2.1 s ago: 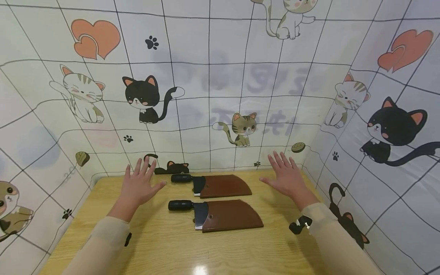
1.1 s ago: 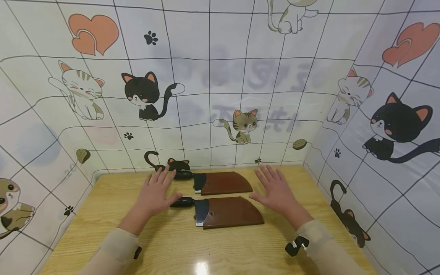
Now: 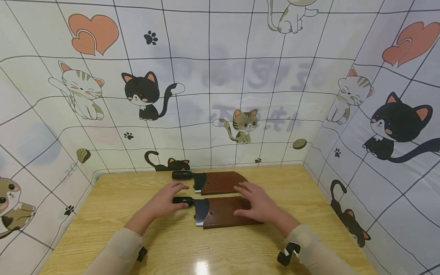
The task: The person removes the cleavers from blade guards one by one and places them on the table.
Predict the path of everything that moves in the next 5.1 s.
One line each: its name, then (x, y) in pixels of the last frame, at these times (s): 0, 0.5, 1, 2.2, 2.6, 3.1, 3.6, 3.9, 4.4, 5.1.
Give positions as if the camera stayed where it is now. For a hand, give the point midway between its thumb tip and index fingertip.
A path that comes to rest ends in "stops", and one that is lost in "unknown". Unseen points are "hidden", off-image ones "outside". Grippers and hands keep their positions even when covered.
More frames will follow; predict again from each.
black-handled cleaver: (203, 209) (203, 209) (203, 209) (203, 208) (203, 207) (203, 205) (201, 203) (202, 202) (202, 200) (203, 199)
brown leather blade guard: (231, 212) (231, 212) (231, 212) (223, 213) (223, 212) (224, 210) (222, 209) (223, 208) (224, 206) (225, 205)
right hand: (237, 200) (228, 207) (223, 211) (215, 213) (216, 211) (216, 207) (215, 206) (216, 206) (217, 204) (218, 202)

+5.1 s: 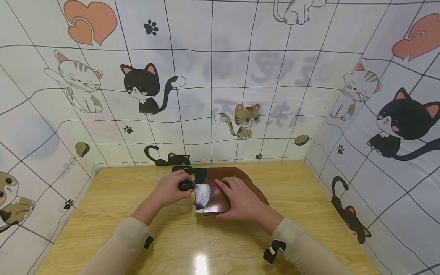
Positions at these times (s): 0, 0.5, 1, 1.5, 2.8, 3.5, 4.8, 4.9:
black-handled cleaver: (203, 195) (203, 195) (203, 195) (196, 195) (192, 195) (187, 197) (176, 198) (175, 199)
brown leather blade guard: (226, 202) (226, 202) (227, 202) (235, 200) (237, 201) (240, 202) (254, 202) (254, 202)
left hand: (195, 188) (194, 188) (194, 188) (186, 188) (184, 186) (178, 188) (167, 190) (167, 190)
right hand: (219, 198) (218, 198) (219, 199) (228, 197) (230, 199) (233, 199) (247, 200) (248, 200)

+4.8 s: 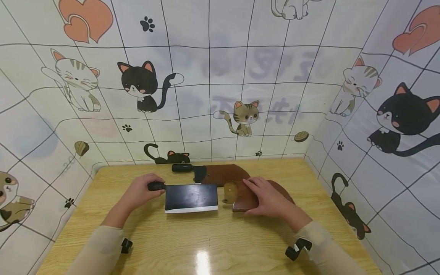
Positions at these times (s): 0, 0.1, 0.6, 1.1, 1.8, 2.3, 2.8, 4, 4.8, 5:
brown leather blade guard: (253, 199) (254, 200) (256, 205) (255, 205) (255, 205) (252, 205) (251, 208) stops
left hand: (167, 188) (166, 189) (166, 193) (166, 194) (166, 196) (166, 197) (167, 196) (180, 175) (188, 169) (190, 168)
right hand: (247, 197) (247, 198) (249, 201) (248, 203) (247, 206) (246, 206) (246, 205) (238, 182) (227, 176) (224, 175)

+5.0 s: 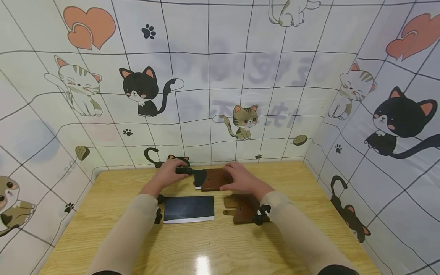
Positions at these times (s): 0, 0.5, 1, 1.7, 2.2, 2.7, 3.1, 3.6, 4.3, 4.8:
brown leather blade guard: (224, 180) (224, 180) (214, 180) (213, 180) (213, 180) (216, 178) (218, 177) (219, 176) (221, 177) (223, 177)
left hand: (190, 171) (193, 171) (194, 172) (196, 170) (195, 170) (196, 168) (196, 167) stops
right hand: (224, 178) (216, 178) (210, 180) (209, 180) (209, 180) (211, 177) (212, 177) (212, 176) (216, 176) (216, 176)

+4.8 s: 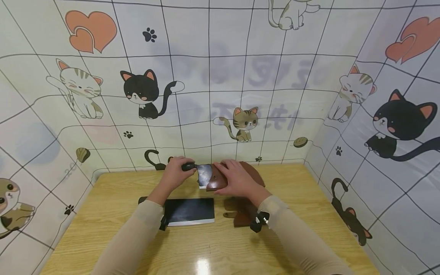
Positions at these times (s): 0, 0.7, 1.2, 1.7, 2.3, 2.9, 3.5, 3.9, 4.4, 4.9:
black-handled cleaver: (205, 174) (205, 174) (205, 174) (199, 175) (199, 174) (198, 174) (195, 174) (193, 174) (191, 174) (188, 173)
brown leather blade guard: (223, 179) (223, 179) (223, 178) (230, 178) (231, 178) (231, 178) (234, 177) (234, 178) (236, 177) (239, 176)
left hand: (198, 167) (198, 167) (197, 166) (191, 166) (191, 166) (191, 167) (188, 167) (186, 167) (182, 166) (179, 166)

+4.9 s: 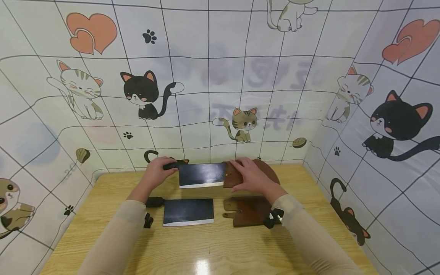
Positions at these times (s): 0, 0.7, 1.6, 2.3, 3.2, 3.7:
black-handled cleaver: (188, 173) (181, 175) (178, 179) (176, 181) stops
left hand: (179, 166) (172, 168) (170, 171) (168, 174) stops

